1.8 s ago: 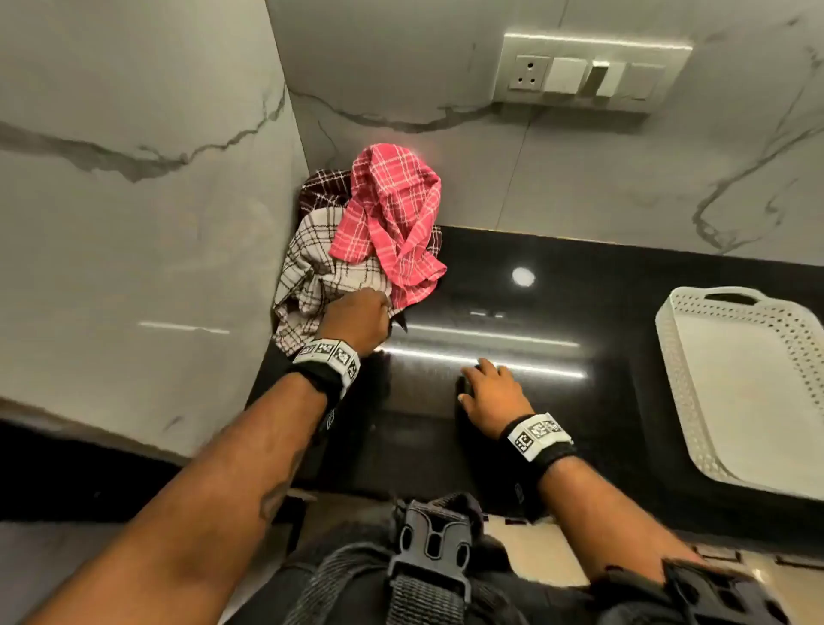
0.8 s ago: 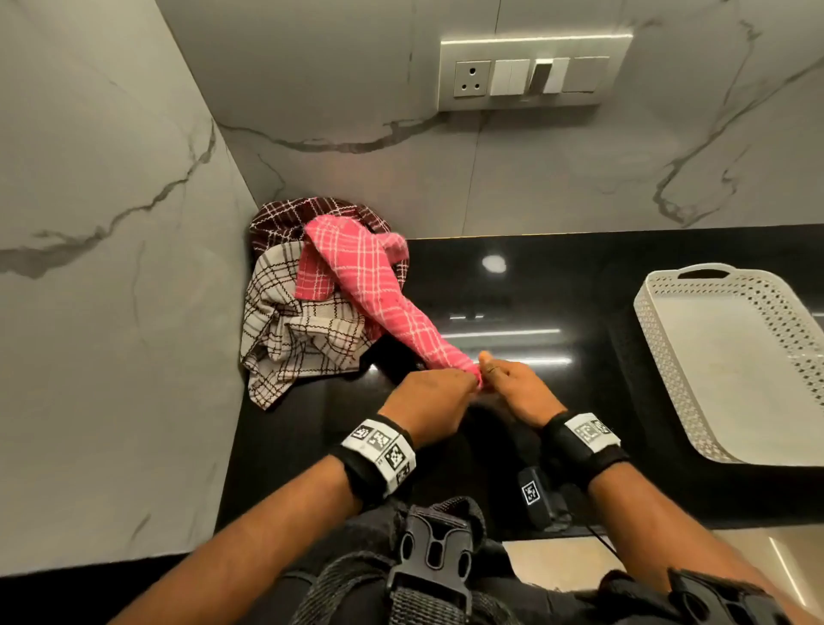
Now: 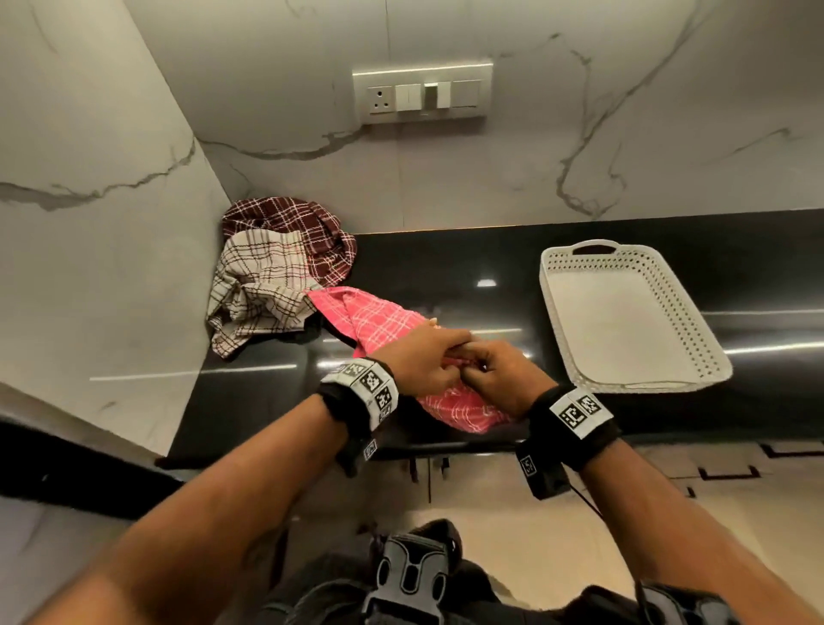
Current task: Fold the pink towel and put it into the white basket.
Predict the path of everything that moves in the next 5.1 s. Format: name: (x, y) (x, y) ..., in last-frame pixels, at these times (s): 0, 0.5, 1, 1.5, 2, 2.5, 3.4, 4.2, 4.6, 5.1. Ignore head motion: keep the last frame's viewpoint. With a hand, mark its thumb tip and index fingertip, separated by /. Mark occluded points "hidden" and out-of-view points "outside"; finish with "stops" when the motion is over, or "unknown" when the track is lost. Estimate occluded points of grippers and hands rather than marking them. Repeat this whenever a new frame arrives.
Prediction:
pink plaid towel: (402, 343) (456, 378) (406, 363) (402, 333) (388, 142) (408, 313) (408, 389) (405, 372) (401, 367) (398, 369)
left hand: (456, 371)/(477, 359) (372, 330)/(360, 322) (433, 336)/(426, 329) (337, 310)/(334, 305) (215, 55)/(224, 53) (272, 376)/(286, 362) (278, 370)/(280, 377) (315, 340)/(308, 338) (385, 360)/(388, 332) (341, 361)/(327, 330)
right hand: (462, 371)/(436, 357) (520, 355)/(510, 349) (433, 318)/(435, 320) (478, 280)/(483, 285) (546, 47)/(548, 50) (557, 344)/(535, 333) (519, 334)/(516, 335) (510, 326)/(509, 326) (386, 362)/(392, 334) (455, 350)/(482, 323)

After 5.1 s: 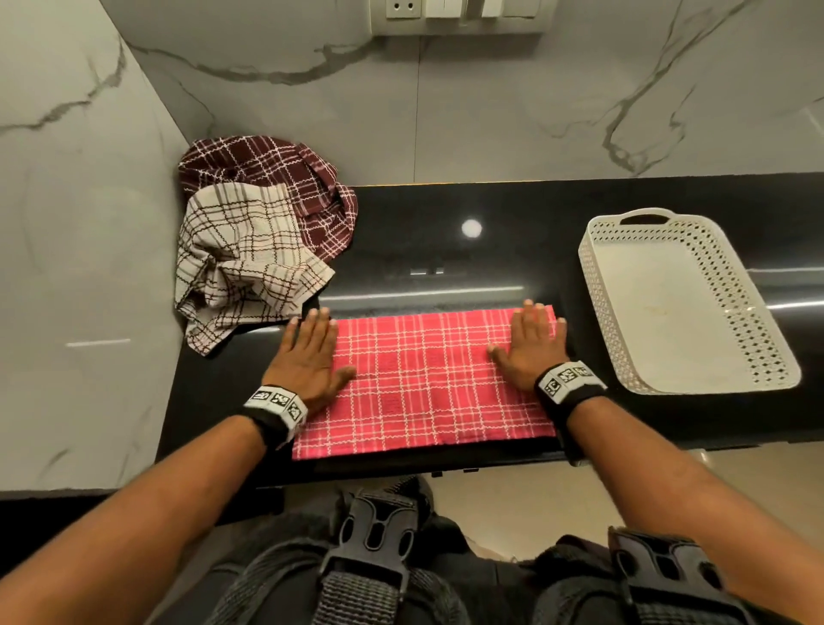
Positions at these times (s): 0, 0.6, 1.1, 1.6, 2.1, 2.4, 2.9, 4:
pink plaid towel: (431, 379) (434, 380) (442, 383) (443, 384) (433, 349) (432, 315) (438, 315) (467, 437)
left hand: (355, 363)/(332, 320) (346, 411)/(323, 365) (402, 435)/(386, 388) (339, 424)/(335, 403) (340, 382)/(335, 381) (391, 437)/(401, 421) (393, 455)/(390, 419) (385, 505)/(397, 490)
right hand: (488, 345)/(516, 310) (519, 384)/(548, 348) (498, 427)/(511, 383) (531, 416)/(544, 385) (440, 318)/(467, 294) (403, 285)/(413, 258) (471, 407)/(479, 397) (567, 500)/(552, 492)

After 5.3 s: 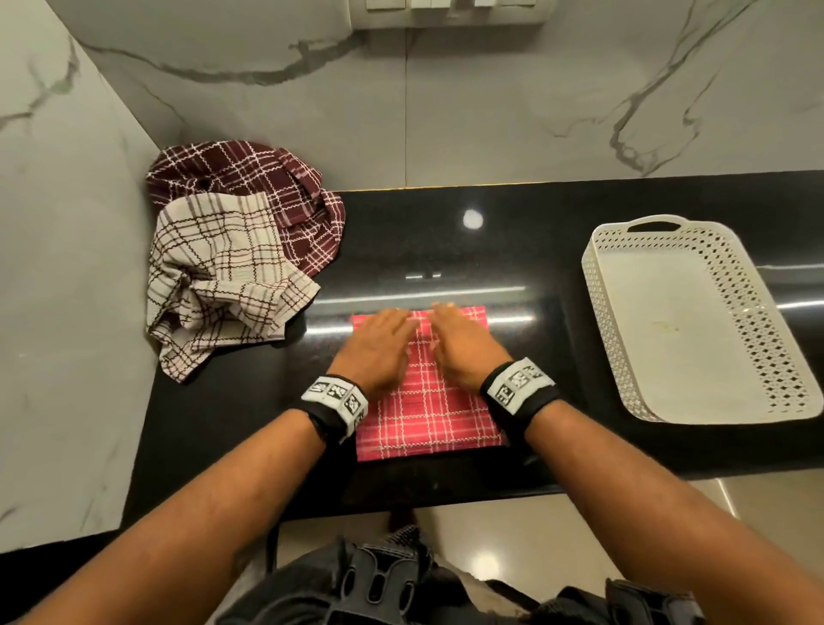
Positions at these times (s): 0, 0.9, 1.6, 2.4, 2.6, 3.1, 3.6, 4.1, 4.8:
pink plaid towel: (425, 383) (429, 384) (435, 415) (439, 433) (435, 427) (434, 424) (431, 424) (427, 422) (437, 429)
left hand: (403, 349)/(411, 322) (381, 431)/(377, 380) (409, 510)/(389, 438) (369, 422)/(361, 433) (368, 415)/(357, 424) (362, 413)/(347, 413) (406, 448)/(383, 399) (448, 490)/(449, 459) (406, 515)/(416, 447)
right hand: (434, 340)/(430, 317) (474, 415)/(499, 362) (477, 514)/(488, 432) (508, 415)/(510, 429) (502, 402)/(504, 413) (501, 396)/(511, 399) (453, 446)/(467, 387) (467, 448)/(473, 392) (477, 511)/(455, 439)

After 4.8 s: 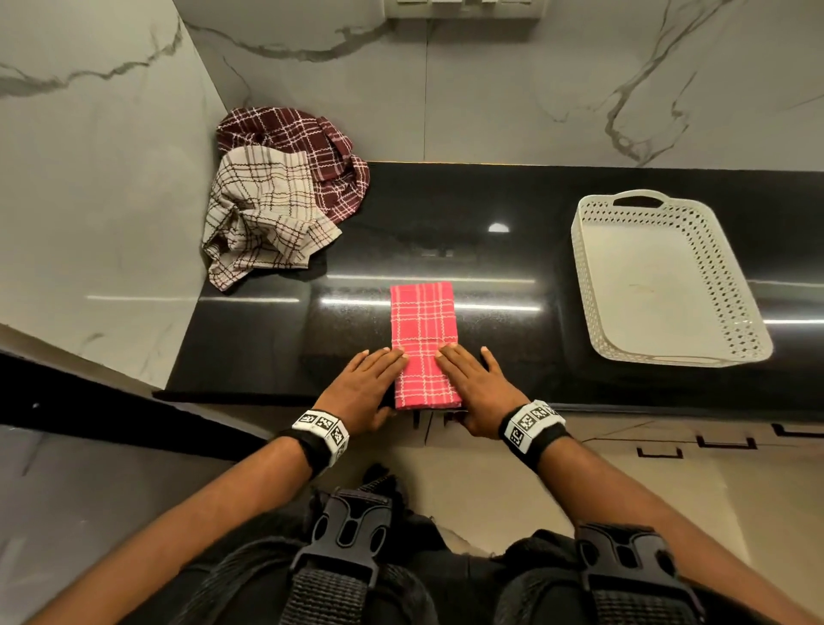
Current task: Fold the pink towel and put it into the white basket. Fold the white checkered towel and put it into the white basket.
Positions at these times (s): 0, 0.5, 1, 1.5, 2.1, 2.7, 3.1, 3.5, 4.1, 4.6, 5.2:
pink plaid towel: (425, 344) (425, 348) (424, 334) (421, 331) (423, 335) (428, 334) (541, 289) (656, 306) (637, 319) stops
left hand: (391, 413)/(405, 357) (396, 372)/(395, 367) (400, 327)/(390, 333) (407, 344)/(401, 309) (396, 323)/(382, 297) (414, 339)/(408, 313) (523, 277)/(516, 282) (637, 287)/(622, 286) (609, 303)/(597, 294) (603, 260)/(604, 248) (304, 231)/(305, 225)
right hand: (451, 416)/(439, 352) (446, 372)/(446, 370) (447, 325)/(457, 333) (430, 341)/(436, 311) (459, 338)/(473, 316) (443, 345)/(448, 342) (565, 292)/(563, 285) (684, 312)/(677, 303) (666, 328)/(655, 326) (668, 287)/(678, 269) (365, 307)/(370, 278)

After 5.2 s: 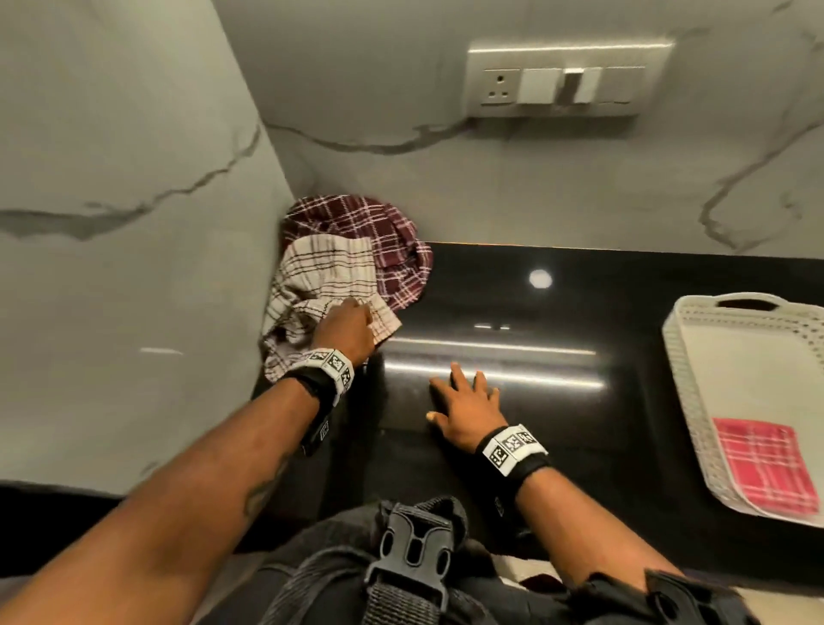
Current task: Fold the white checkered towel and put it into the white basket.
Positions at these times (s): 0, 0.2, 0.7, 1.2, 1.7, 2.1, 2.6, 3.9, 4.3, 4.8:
white checkered towel: (322, 296) (327, 297) (338, 313) (342, 330) (364, 334) (419, 387) (451, 346) (466, 432) (470, 477) (461, 431)
left hand: (366, 330)/(367, 322) (344, 325)/(336, 289) (374, 328)/(362, 352) (402, 323)/(426, 326) (434, 360)/(436, 353) (410, 375)/(400, 371) (344, 255)/(352, 245) (331, 577)/(329, 573) (315, 560)/(317, 562) (346, 374)/(346, 375)
right hand: (430, 419)/(434, 381) (425, 424)/(426, 381) (405, 398)/(422, 361) (424, 356)/(428, 348) (431, 367)/(450, 371) (475, 374)/(482, 372) (597, 312)/(587, 313) (660, 600)/(640, 581) (667, 567)/(659, 567) (591, 373)/(586, 376)

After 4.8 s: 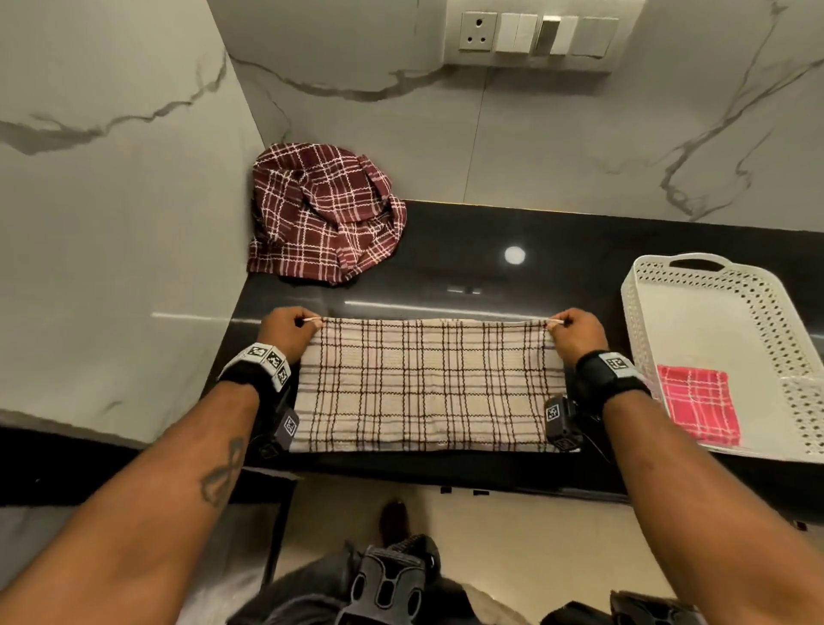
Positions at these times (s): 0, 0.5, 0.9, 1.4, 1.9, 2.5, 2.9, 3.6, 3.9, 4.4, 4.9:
white checkered towel: (431, 384) (430, 380) (430, 377) (433, 379) (434, 375) (437, 384) (438, 387) (437, 378) (450, 344) (457, 329) (471, 358)
left hand: (319, 323)/(318, 325) (318, 318)/(318, 319) (381, 335)/(383, 301) (350, 363)/(330, 322) (402, 393)/(396, 350) (415, 427)/(411, 385) (333, 445)/(319, 399) (342, 361)/(344, 354) (374, 397)/(372, 393) (390, 418)/(401, 398) (403, 508)/(398, 462)
right hand: (554, 325)/(549, 328) (552, 320)/(547, 323) (437, 340)/(445, 305) (495, 354)/(530, 322) (452, 392)/(477, 351) (450, 433)/(457, 392) (545, 436)/(559, 398) (472, 376)/(495, 366) (452, 304)/(478, 288) (468, 358)/(479, 327) (512, 522)/(516, 477)

